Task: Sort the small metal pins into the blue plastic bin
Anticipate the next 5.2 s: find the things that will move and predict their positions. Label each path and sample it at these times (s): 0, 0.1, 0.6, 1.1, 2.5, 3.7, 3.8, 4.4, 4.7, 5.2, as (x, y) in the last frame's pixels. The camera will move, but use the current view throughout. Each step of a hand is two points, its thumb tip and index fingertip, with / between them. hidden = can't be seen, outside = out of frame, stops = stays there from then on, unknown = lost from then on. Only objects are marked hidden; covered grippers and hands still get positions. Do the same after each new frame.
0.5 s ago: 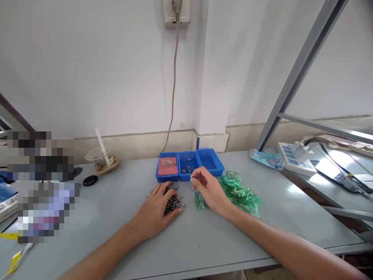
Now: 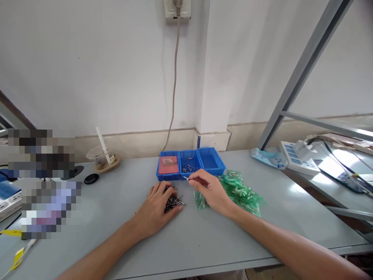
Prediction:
small metal pin: (186, 178) (187, 177) (189, 174) (186, 179) (186, 191) (195, 176) (195, 173) (194, 167) hidden hidden
right hand: (190, 180)/(189, 182) (191, 179)/(188, 182) (193, 175)/(188, 181) (189, 182)/(192, 185) (193, 187)/(194, 190) (198, 168)/(203, 183) (198, 167)/(203, 181) (197, 169)/(198, 179) (193, 174)/(189, 176) (184, 202)/(184, 203)

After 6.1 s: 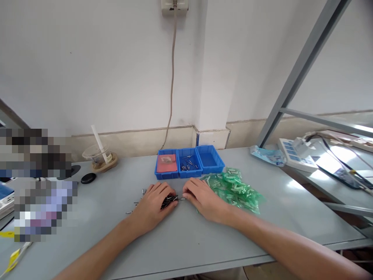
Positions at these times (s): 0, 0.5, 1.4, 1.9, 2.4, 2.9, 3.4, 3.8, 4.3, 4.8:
small metal pin: (184, 198) (191, 179) (196, 170) (195, 165) (194, 172) (189, 173) (191, 175) (189, 170) (191, 167) (184, 178)
right hand: (186, 192)/(187, 197) (191, 180)/(193, 180) (195, 171)/(194, 177) (196, 169)/(196, 172) (193, 173)/(198, 176) (192, 173)/(189, 180) (192, 177)/(194, 178) (192, 174)/(190, 175) (193, 171)/(190, 174) (191, 180)/(191, 183)

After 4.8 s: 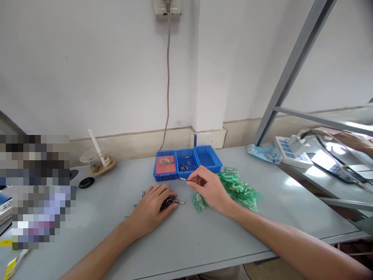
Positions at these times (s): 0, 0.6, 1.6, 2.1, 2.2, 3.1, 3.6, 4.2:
small metal pin: (181, 202) (181, 202) (188, 183) (190, 183) (191, 182) (193, 171) (190, 169) (191, 173)
right hand: (189, 181)/(190, 183) (193, 170)/(190, 172) (192, 183)/(197, 186) (193, 181)/(196, 183) (193, 181)/(196, 183) (194, 173)/(191, 168) (193, 172)/(193, 180) (190, 175)/(192, 178)

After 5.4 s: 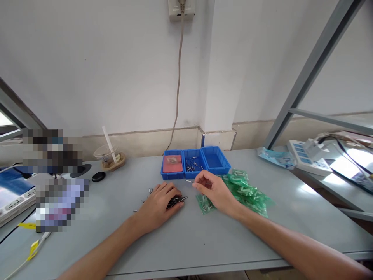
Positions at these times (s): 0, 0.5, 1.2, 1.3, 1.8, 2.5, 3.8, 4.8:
small metal pin: hidden hidden (188, 195) (188, 195) (194, 181) (197, 180) (195, 180) (196, 172)
pile of small metal pins: (173, 201) (173, 201) (173, 201) (173, 201) (173, 201) (172, 202) (166, 206) (176, 200)
left hand: (182, 203)/(181, 200) (181, 203)/(181, 200) (182, 203)/(182, 201) (182, 203)/(182, 201) (182, 203)/(183, 202) (182, 202)/(182, 203) (166, 228)/(159, 190) (185, 209)/(186, 194)
right hand: (194, 182)/(199, 186) (198, 176)/(193, 175) (194, 195)/(194, 197) (194, 193)/(196, 195) (199, 182)/(192, 181) (198, 183)/(199, 183) (197, 178)/(201, 184) (198, 170)/(200, 175)

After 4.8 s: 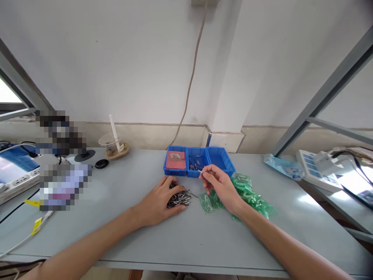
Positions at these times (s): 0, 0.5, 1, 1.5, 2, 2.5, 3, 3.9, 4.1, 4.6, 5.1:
small metal pin: hidden hidden hidden hidden hidden hidden hidden hidden (186, 194) (194, 180) (194, 183)
left hand: (184, 207)/(187, 192) (182, 203)/(186, 193) (181, 202)/(185, 193) (182, 200)/(193, 191) (182, 201)/(183, 194) (181, 199)/(182, 193) (181, 198)/(181, 188) (180, 197)/(181, 194) (180, 197)/(181, 194) (178, 195)/(181, 191) (178, 195)/(180, 191)
right hand: (203, 171)/(204, 175) (204, 171)/(204, 181) (205, 171)/(209, 175) (203, 172)/(207, 176) (202, 174)/(199, 177) (197, 179)/(200, 182) (198, 177)/(196, 173) (187, 196)/(187, 191) (189, 193)/(187, 196) (199, 182)/(193, 185) (196, 181)/(199, 186)

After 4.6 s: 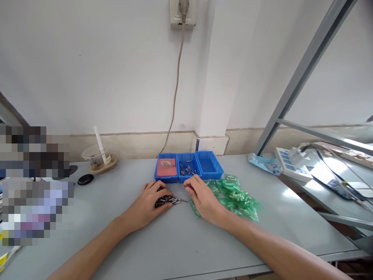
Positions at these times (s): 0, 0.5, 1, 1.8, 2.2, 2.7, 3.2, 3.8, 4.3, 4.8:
small metal pin: (185, 185) (185, 188) (186, 190) (188, 184) (191, 176) (189, 179) (182, 188) hidden hidden hidden
small metal pin: (184, 201) (184, 201) (184, 201) (184, 201) (184, 201) (184, 201) (184, 201) (184, 201) (182, 193) (184, 188)
right hand: (190, 187)/(185, 190) (187, 186)/(190, 191) (191, 185)/(193, 197) (188, 186)/(192, 188) (191, 181)/(191, 183) (190, 181)/(194, 190) (186, 192)/(190, 194) (189, 185)/(188, 180) (189, 192)/(188, 197) (188, 189)/(189, 191)

